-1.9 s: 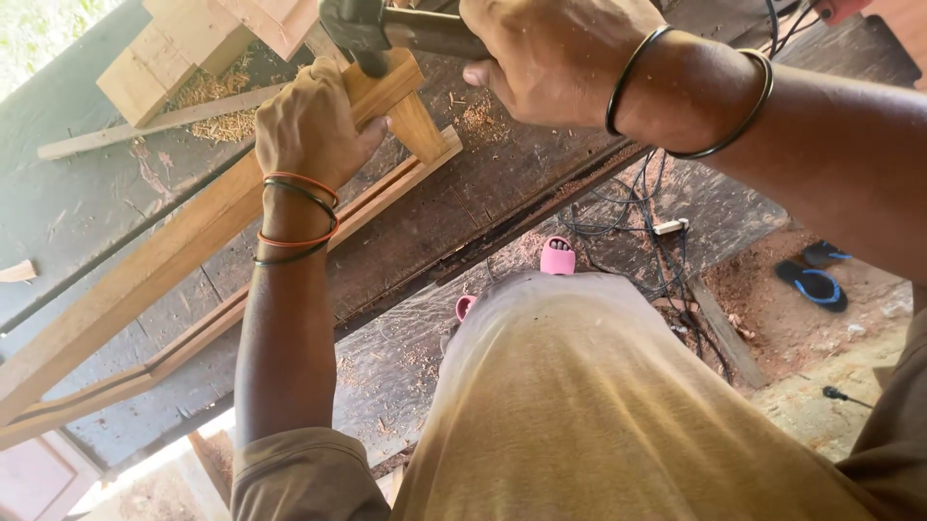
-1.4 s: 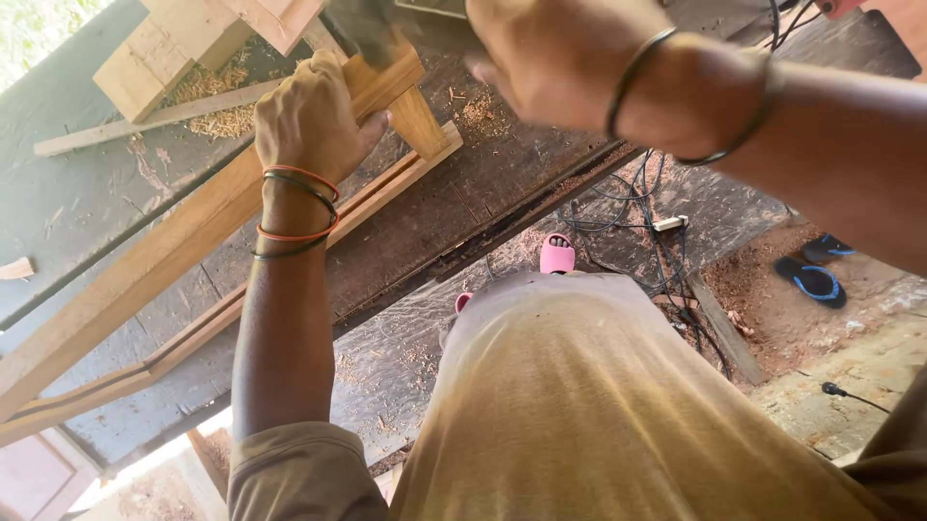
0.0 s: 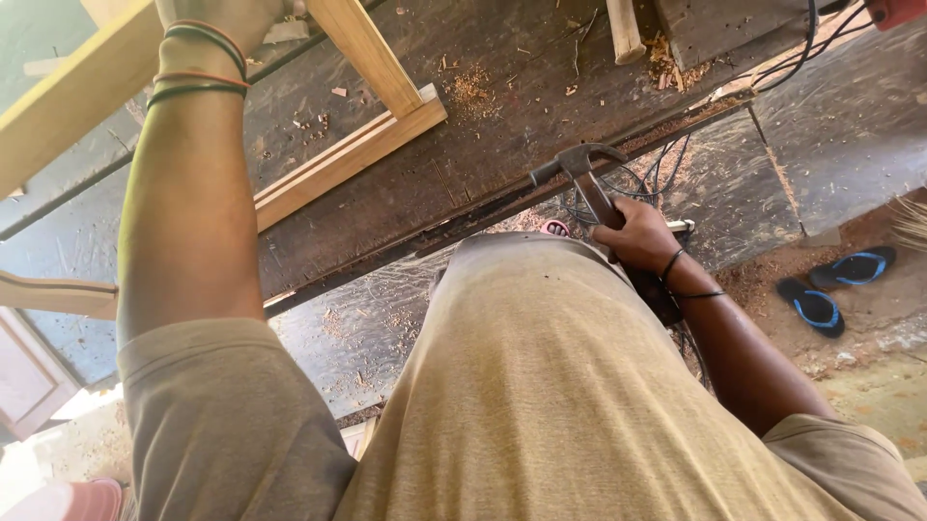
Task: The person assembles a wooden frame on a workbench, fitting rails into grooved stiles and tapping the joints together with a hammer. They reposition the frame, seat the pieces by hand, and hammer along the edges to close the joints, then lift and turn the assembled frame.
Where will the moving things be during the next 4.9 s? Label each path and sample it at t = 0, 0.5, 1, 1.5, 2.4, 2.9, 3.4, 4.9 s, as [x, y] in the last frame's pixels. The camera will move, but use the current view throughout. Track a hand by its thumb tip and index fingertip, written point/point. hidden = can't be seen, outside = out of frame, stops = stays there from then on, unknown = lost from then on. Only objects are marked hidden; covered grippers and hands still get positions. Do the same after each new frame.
claw hammer with dark handle: [601, 207] [443, 117] [420, 114] [415, 121] [431, 123] [419, 120] [423, 118] [418, 125]
long grooved wooden stile: hidden [95, 171] [98, 173] [105, 176] [108, 176] [106, 167] [109, 166] [156, 184]
wooden frame (grooved stile with two rails): hidden [254, 205] [167, 241] [170, 240] [173, 240] [167, 238] [171, 237] [207, 237]
right hand: [593, 233]/[602, 224] [441, 141]/[439, 138] [414, 142]/[417, 134] [415, 149]/[419, 139] [419, 149]/[424, 146] [415, 151]/[418, 140] [416, 145]/[420, 133] [418, 149]/[420, 143]

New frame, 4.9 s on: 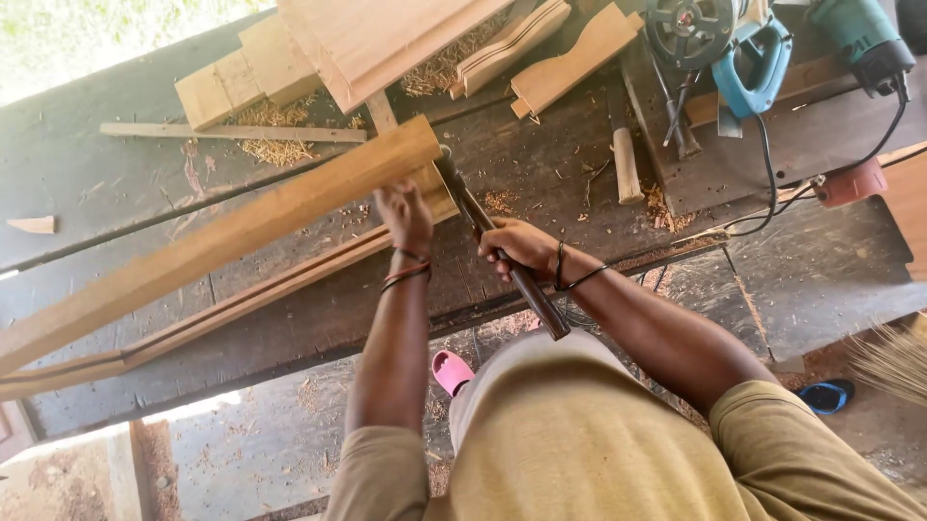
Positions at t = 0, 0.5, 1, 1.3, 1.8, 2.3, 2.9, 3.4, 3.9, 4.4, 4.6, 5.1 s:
claw hammer with dark handle: [482, 226] [495, 223] [527, 194] [496, 170] [566, 172] [599, 253] [298, 407] [278, 404] [252, 383] [260, 383] [274, 388] [263, 391]
long grooved wooden stile: [210, 243] [200, 243] [188, 224] [229, 266] [323, 229] [390, 195] [379, 201] [326, 226] [329, 244] [316, 248] [332, 254] [329, 255]
wooden frame (grooved stile with two rails): [246, 301] [257, 293] [256, 285] [257, 322] [332, 294] [408, 255] [394, 262] [343, 285] [343, 270] [344, 274] [357, 277] [354, 278]
left hand: [403, 178]/[394, 167] [409, 176]/[403, 165] [426, 164]/[415, 155] [310, 285]/[310, 282] outside/[9, 406] [117, 354]/[119, 330] [241, 332]/[223, 310] [221, 343]/[215, 321] [235, 339]/[233, 324] [234, 340]/[232, 325] [241, 339]/[238, 323] [239, 342]/[240, 330]
right hand: [480, 246]/[480, 241] [489, 245]/[492, 239] [497, 216]/[507, 205] [470, 178]/[485, 163] [556, 127]/[567, 123] [563, 250]/[574, 250] [302, 437]/[293, 413] [270, 426]/[271, 410] [237, 388]/[244, 372] [246, 400]/[253, 379] [257, 398]/[266, 381] [246, 402]/[254, 384]

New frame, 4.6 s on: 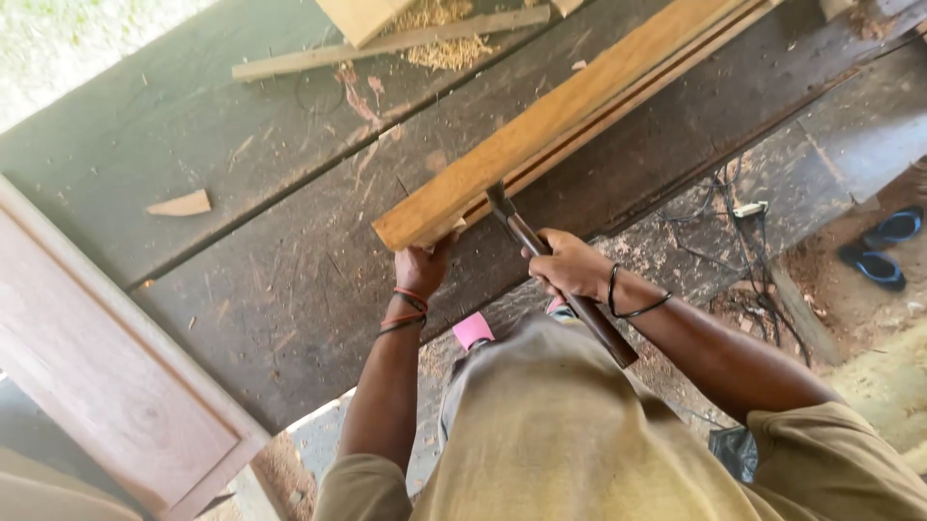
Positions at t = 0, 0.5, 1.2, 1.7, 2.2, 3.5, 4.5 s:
claw hammer with dark handle: [542, 253] [536, 256] [452, 317] [451, 305] [444, 314] [624, 126] [607, 79]
long grooved wooden stile: [572, 98] [567, 102] [573, 88] [590, 90] [573, 111] [579, 87] [651, 123]
wooden frame (grooved stile with two rails): [608, 116] [603, 120] [586, 117] [597, 100] hidden [550, 149] [632, 144]
left hand: [453, 230]/[440, 217] [451, 234]/[446, 223] [450, 234]/[440, 223] [444, 233]/[433, 219] [439, 238]/[429, 223] [447, 232]/[437, 222] [458, 256]/[444, 246]
right hand: [528, 266]/[521, 253] [524, 270]/[517, 256] [439, 338]/[435, 325] [433, 321]/[432, 311] [431, 323]/[429, 308] [644, 151]/[646, 133] outside

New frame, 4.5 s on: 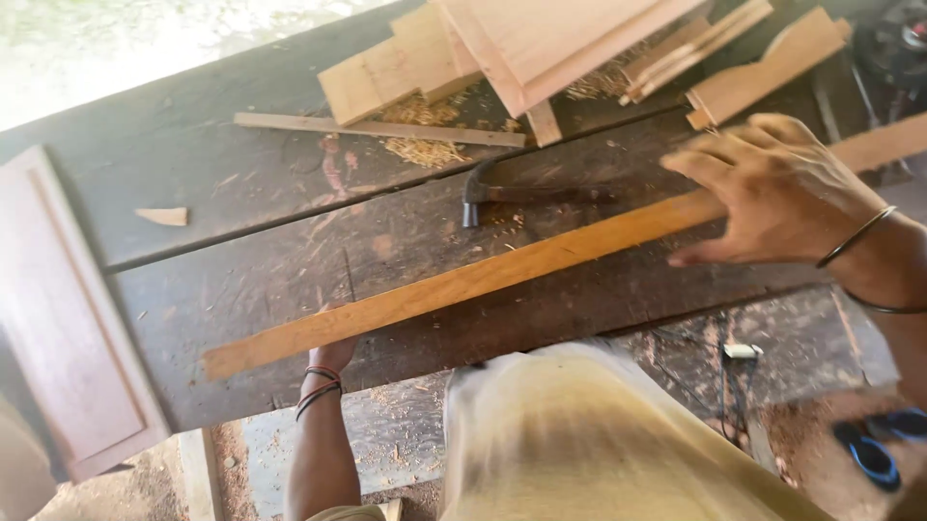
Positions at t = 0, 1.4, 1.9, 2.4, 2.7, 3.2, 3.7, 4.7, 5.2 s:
claw hammer with dark handle: [533, 192] [533, 192] [533, 192] [533, 192] [533, 192] [533, 192] [521, 194] [710, 317] [709, 312]
long grooved wooden stile: [579, 246] [303, 315] [284, 329] [250, 345] [285, 339] [355, 315] [350, 297] [392, 301] [399, 297]
wooden frame (grooved stile with two rails): [558, 260] [302, 333] [314, 333] [261, 350] [297, 342] [355, 296] [360, 300] [403, 310] [419, 311]
left hand: [360, 321]/[351, 308] [407, 313]/[390, 298] [394, 308]/[382, 295] [474, 306]/[453, 273] [605, 308]/[568, 257] [617, 267]/[606, 232] [631, 255]/[622, 228] [651, 252]/[645, 222] [652, 249]/[641, 221]
right hand: [665, 259]/[671, 163] [432, 319]/[416, 289] [413, 324]/[412, 294] [411, 333]/[406, 300] [483, 337]/[472, 281] [562, 194]/[568, 183] [523, 208]/[526, 188] [688, 300]/[670, 299] [681, 283]/[669, 284]

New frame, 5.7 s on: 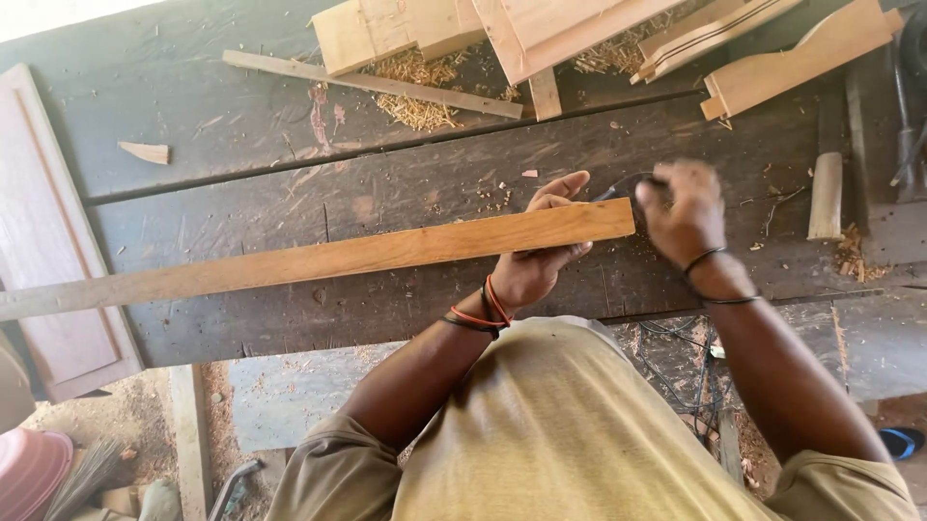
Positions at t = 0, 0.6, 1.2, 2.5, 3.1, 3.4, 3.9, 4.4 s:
claw hammer with dark handle: [655, 195] [665, 245] stops
long grooved wooden stile: [319, 262] [318, 267] [307, 252] [321, 230] [280, 231] [270, 233] [241, 160] [568, 53]
wooden frame (grooved stile with two rails): [333, 271] [326, 278] [351, 280] [362, 283] [311, 299] [278, 303] [300, 292] [321, 273]
left hand: [589, 241]/[583, 216] [590, 261]/[596, 216] [612, 248]/[615, 239] [624, 212]/[629, 188] [496, 256]/[468, 207] [167, 309]/[115, 325] [66, 287]/[30, 289] [114, 270]/[55, 284]
right hand: [644, 195]/[655, 176] [421, 287]/[395, 222] [413, 267]/[409, 202] [418, 226]/[414, 161] [433, 216]/[422, 158] [427, 211]/[421, 159] [438, 144]/[458, 106] [590, 159]/[641, 135]

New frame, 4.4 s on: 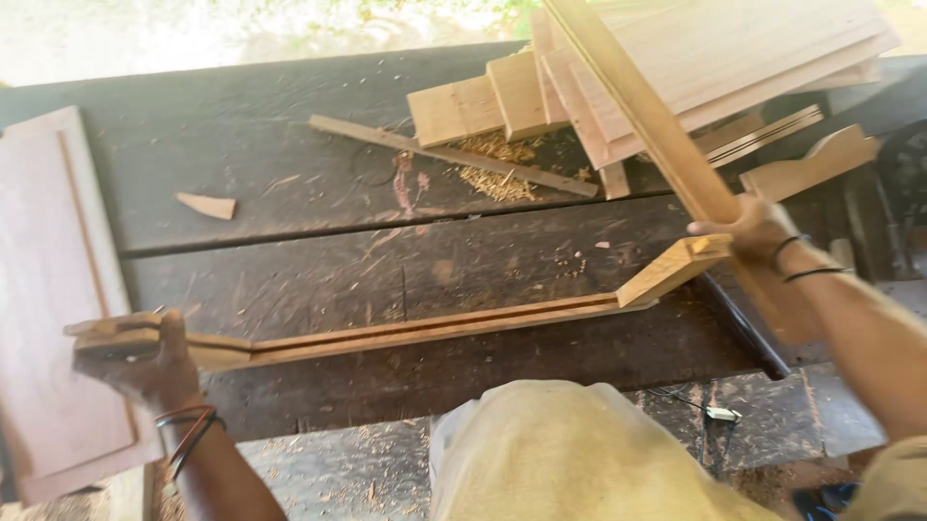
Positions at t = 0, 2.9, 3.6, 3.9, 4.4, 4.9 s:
long grooved wooden stile: [666, 142] [634, 168] [667, 127] [704, 147] [704, 171] [708, 196]
wooden frame (grooved stile with two rails): [427, 327] [269, 255] [248, 230] stops
left hand: [173, 319]/[90, 334] [186, 354]/[130, 346] [463, 381]/[412, 369] [491, 376]/[443, 363] [511, 385]/[466, 365] [525, 393]/[474, 373]
right hand: [691, 230]/[721, 213] [680, 305]/[721, 271] [713, 289]/[740, 258] [750, 273]/[724, 264] [743, 271]/[705, 273] [746, 275]/[710, 277]

